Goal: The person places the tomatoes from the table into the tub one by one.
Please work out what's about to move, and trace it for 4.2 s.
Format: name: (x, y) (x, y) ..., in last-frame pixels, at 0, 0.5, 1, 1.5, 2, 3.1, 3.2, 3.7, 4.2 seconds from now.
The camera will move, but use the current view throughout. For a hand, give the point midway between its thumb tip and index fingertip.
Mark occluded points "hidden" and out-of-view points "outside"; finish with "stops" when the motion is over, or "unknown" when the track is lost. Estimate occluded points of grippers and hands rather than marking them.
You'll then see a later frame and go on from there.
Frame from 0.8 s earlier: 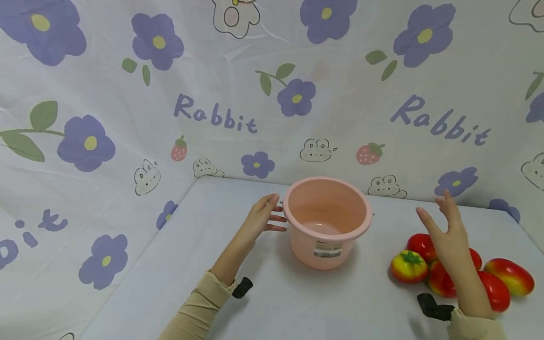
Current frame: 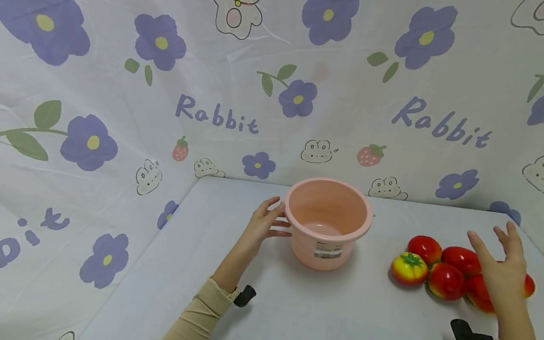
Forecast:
oblong red and yellow tomato: (527, 284) (527, 284) (527, 284) (509, 277) (510, 272) (488, 227) (483, 223) (454, 203) (428, 186)
right hand: (478, 222) (515, 249) (506, 260) (509, 262) (509, 262) (492, 216) (486, 212) (456, 191) (432, 175)

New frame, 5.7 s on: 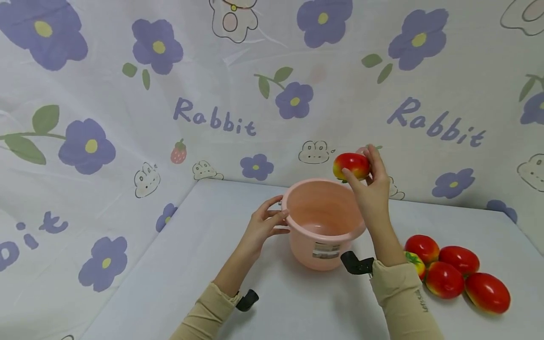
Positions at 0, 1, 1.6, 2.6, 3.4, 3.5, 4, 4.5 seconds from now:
oblong red and yellow tomato: (352, 167) (323, 167) (310, 174) (329, 234) stops
right hand: (353, 158) (326, 157) (313, 162) (311, 167) (334, 170) unknown

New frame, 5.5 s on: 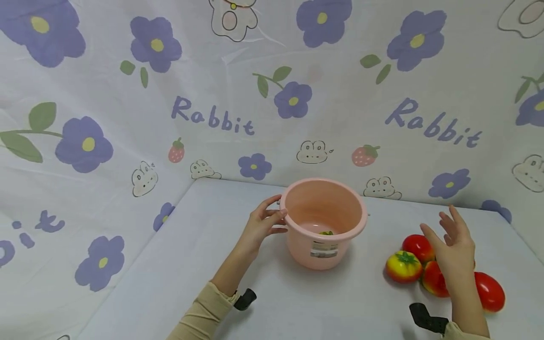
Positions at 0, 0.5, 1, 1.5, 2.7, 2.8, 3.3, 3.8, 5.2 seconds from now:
oblong red tomato: (487, 292) (487, 292) (494, 296) (482, 289) (470, 253) (464, 247) (438, 226) (421, 212) (360, 178)

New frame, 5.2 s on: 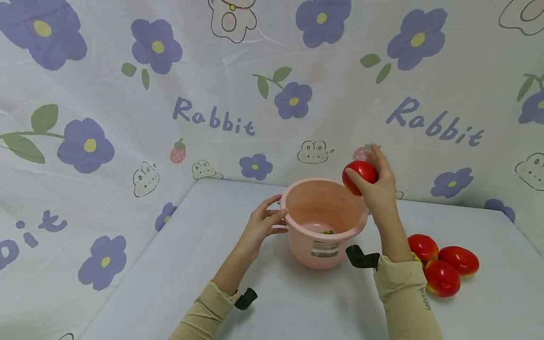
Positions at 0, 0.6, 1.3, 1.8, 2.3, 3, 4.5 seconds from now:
oblong red tomato: (360, 178) (337, 171) (312, 169) (303, 172) (303, 175) (303, 225) (303, 225)
right hand: (357, 160) (333, 153) (310, 152) (302, 154) (302, 155) (304, 155) (366, 168)

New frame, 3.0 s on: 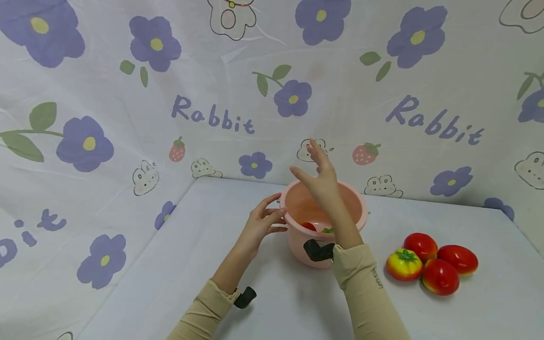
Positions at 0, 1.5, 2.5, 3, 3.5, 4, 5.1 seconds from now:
right hand: (304, 154) (366, 167) unknown

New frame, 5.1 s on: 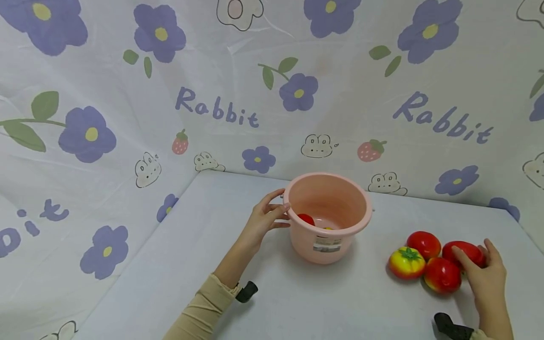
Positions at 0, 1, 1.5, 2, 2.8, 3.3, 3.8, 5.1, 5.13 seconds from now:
red tomato with yellow top: (463, 255) (434, 209) (403, 188) (382, 173) (343, 158) (326, 155) (314, 154) (327, 214) (327, 214)
right hand: (461, 235) (432, 193) (403, 173) (383, 160) (344, 146) (327, 143) (315, 143) stops

